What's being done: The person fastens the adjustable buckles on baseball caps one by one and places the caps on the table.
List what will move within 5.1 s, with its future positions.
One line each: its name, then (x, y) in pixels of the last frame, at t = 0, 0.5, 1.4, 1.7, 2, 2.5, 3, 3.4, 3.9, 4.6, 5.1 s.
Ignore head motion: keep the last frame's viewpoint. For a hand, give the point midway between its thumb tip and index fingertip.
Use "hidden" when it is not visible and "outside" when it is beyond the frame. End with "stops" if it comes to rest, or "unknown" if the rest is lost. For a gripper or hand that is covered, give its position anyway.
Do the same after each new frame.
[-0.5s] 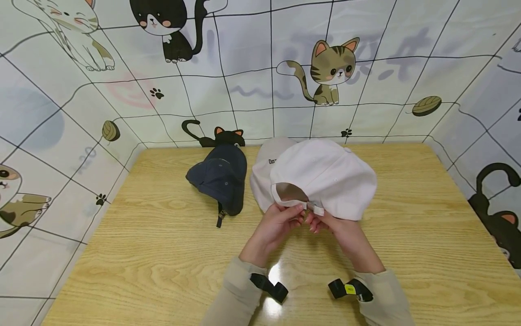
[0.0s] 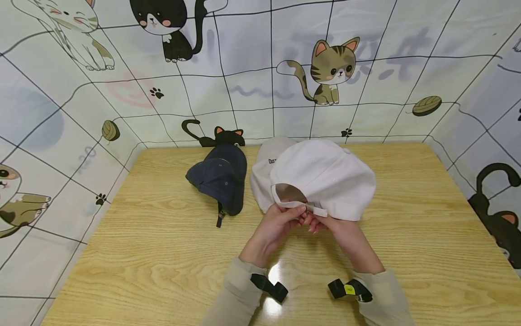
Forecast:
left hand: (308, 208) (302, 205) (308, 208) (307, 207) (303, 205) (298, 203) (307, 203) (313, 206) (318, 214) (314, 216) (308, 212)

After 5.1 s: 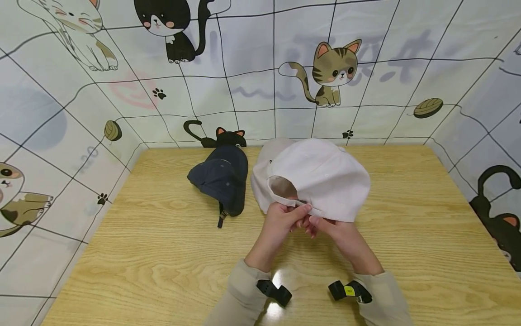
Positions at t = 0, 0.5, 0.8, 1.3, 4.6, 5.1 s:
off-white COLORADO baseball cap: (260, 172) (260, 172) (260, 172) (260, 172) (275, 176) (263, 173)
left hand: (310, 213) (312, 214) (315, 211) (314, 212) (277, 196) (261, 192)

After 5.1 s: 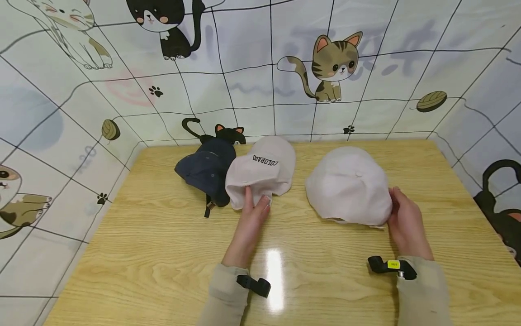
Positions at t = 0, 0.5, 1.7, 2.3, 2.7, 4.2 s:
navy blue baseball cap: (208, 169) (208, 169) (197, 171) (190, 177) (198, 178) (287, 193)
left hand: (260, 190) (273, 195) (200, 185) (192, 171) (198, 169) (318, 219)

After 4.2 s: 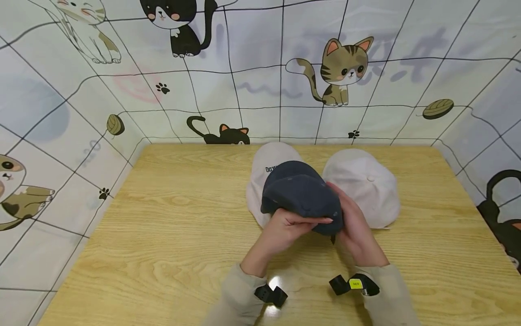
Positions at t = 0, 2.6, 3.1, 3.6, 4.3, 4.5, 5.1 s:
navy blue baseball cap: (301, 195) (312, 196) (307, 198) (310, 201) (304, 194) (299, 194) (298, 192)
left hand: (325, 222) (299, 202) (309, 211) (294, 209) (291, 198) (288, 195) (284, 194)

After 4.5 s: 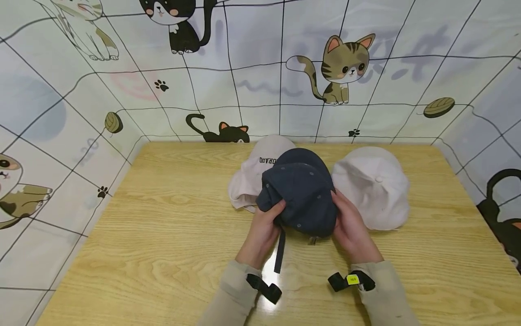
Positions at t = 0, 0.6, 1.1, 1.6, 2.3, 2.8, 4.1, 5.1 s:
navy blue baseball cap: (299, 193) (298, 191) (302, 190) (277, 193) (276, 191) (277, 192) (284, 192) (284, 192)
left hand: (288, 194) (284, 193) (288, 193) (260, 184) (259, 180) (259, 181) (276, 185) (277, 185)
right hand: (334, 188) (330, 190) (336, 190) (303, 211) (298, 229) (295, 235) (298, 229) (297, 228)

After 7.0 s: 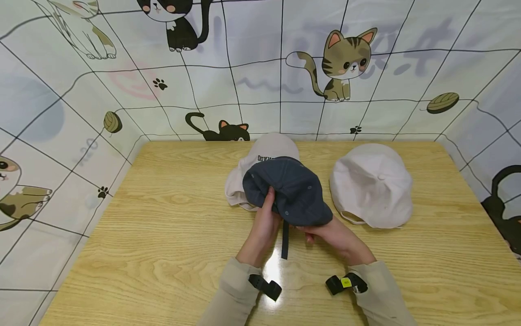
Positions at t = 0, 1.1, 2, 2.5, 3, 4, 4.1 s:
navy blue baseball cap: (287, 190) (287, 190) (284, 190) (284, 186) (293, 182) (289, 171) (289, 169)
right hand: (302, 226) (303, 224) (295, 226) (301, 220) (316, 207) (325, 204) (325, 201)

